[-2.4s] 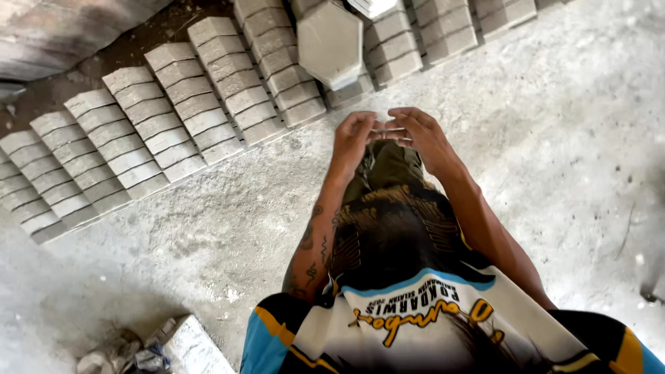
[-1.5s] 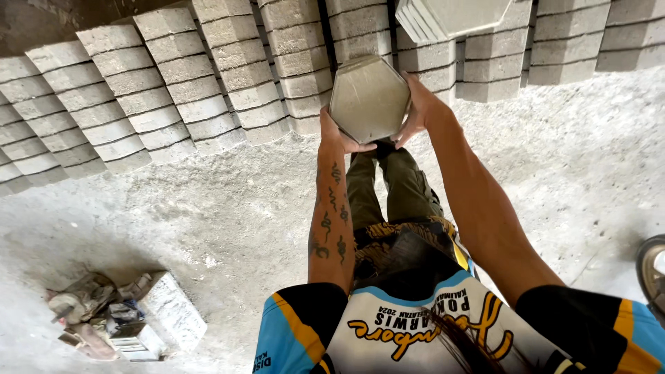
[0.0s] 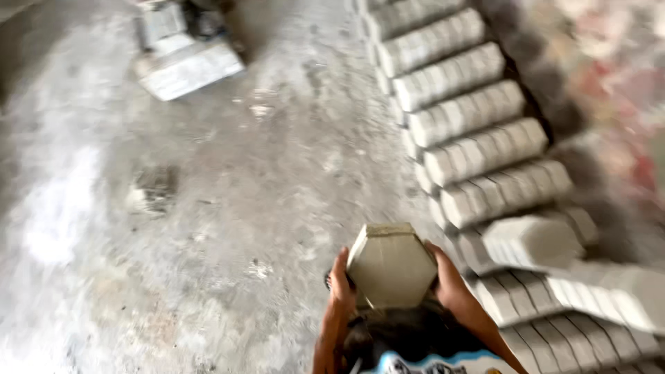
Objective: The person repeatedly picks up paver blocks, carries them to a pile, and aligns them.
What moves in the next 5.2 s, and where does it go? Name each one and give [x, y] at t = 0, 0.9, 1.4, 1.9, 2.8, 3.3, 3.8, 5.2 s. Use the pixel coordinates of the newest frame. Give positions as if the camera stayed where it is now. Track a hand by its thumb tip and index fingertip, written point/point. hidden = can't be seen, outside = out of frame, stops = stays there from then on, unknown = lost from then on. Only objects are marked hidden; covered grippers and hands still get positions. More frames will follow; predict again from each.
stack of grey hexagonal paver blocks: [391, 268] [177, 260] [64, 172] outside outside outside outside outside
left hand: [344, 250]/[367, 253] [157, 282]/[169, 282] [39, 189]/[56, 189] outside outside outside outside outside
right hand: [425, 241]/[414, 249] [172, 227]/[195, 239] [80, 145]/[92, 159] outside/[2, 91] outside outside outside outside

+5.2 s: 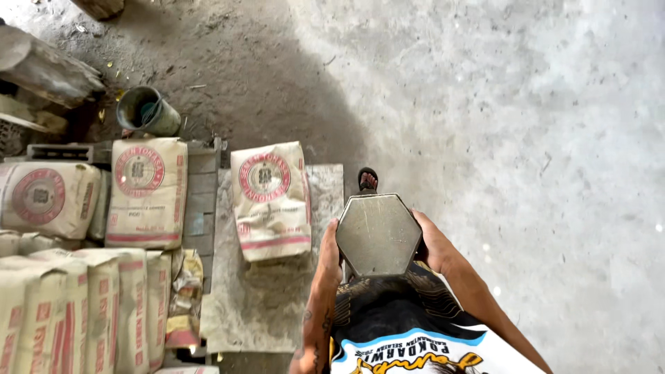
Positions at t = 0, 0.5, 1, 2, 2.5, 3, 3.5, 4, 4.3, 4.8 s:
stack of grey hexagonal paver blocks: [378, 235] [342, 72] outside outside outside outside outside outside outside outside
left hand: [335, 213]/[346, 220] [297, 56]/[310, 68] outside outside outside outside outside outside outside outside
right hand: [411, 210]/[401, 225] [368, 39]/[364, 67] outside outside outside outside outside outside outside outside

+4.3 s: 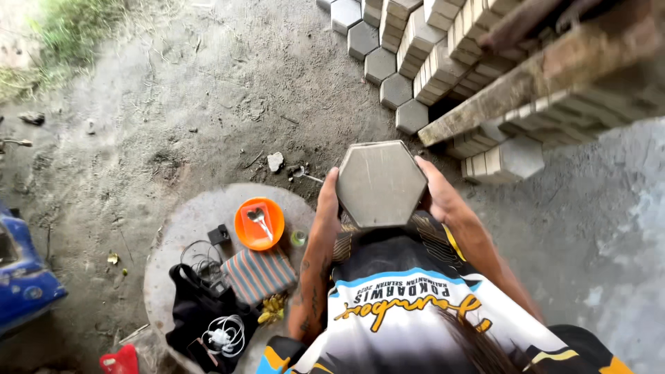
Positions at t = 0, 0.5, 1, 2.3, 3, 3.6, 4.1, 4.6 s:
stack of grey hexagonal paver blocks: [380, 184] outside outside outside outside outside outside outside
left hand: [337, 169]/[346, 172] outside/[288, 7] outside outside outside outside outside outside
right hand: [413, 157]/[401, 175] outside outside outside outside outside outside outside

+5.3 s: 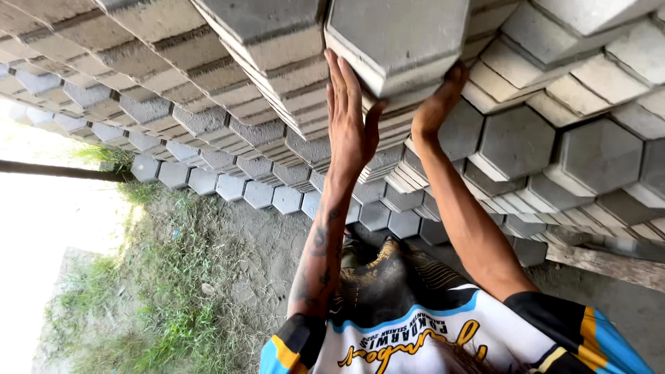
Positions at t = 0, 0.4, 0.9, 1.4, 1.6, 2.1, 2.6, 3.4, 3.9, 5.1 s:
stack of grey hexagonal paver blocks: [397, 36] [394, 49] [395, 42] [401, 21] [400, 22] [423, 40] [404, 35] [413, 51] [403, 22] [403, 32]
left hand: [384, 101]/[343, 61] [404, 157]/[379, 124] [396, 105]/[354, 59] [386, 109]/[355, 58] [377, 114]/[352, 65] [453, 145]/[377, 91] [401, 124]/[347, 73] [407, 126]/[350, 82] [394, 92]/[339, 50] [379, 104]/[332, 77]
right hand: [456, 73]/[448, 59] [420, 155]/[414, 136] [485, 16]/outside [476, 10]/outside [463, 21]/outside [517, 62]/[522, 41] [479, 62]/[505, 33] [408, 114]/[481, 51] [404, 88]/[465, 26] [426, 86]/[463, 37]

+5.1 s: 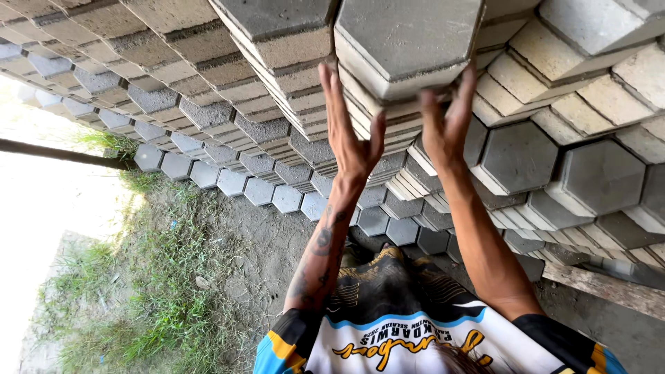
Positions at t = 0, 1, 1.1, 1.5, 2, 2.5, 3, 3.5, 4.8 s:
stack of grey hexagonal paver blocks: [407, 39] [404, 67] [398, 68] [393, 62] [389, 63] hidden hidden hidden hidden
left hand: [379, 109]/[333, 79] [400, 116]/[345, 85] [403, 129]/[350, 102] [400, 131]/[350, 109] [390, 227]/[367, 203] [450, 297]/[446, 263] outside outside outside
right hand: [426, 94]/[466, 49] [475, 108]/[478, 83] [470, 123]/[462, 106] [458, 101]/[445, 98] [402, 214]/[392, 217] [409, 281]/[401, 292] [455, 368]/outside outside outside

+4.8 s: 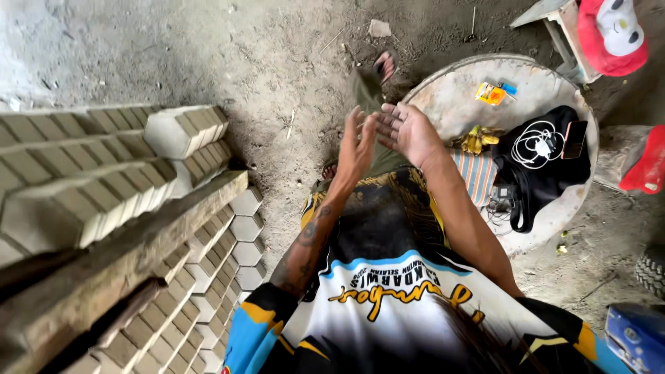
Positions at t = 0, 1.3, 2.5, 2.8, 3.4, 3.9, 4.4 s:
left hand: [373, 119]/[359, 105] outside unknown
right hand: [398, 104]/[383, 107] outside unknown

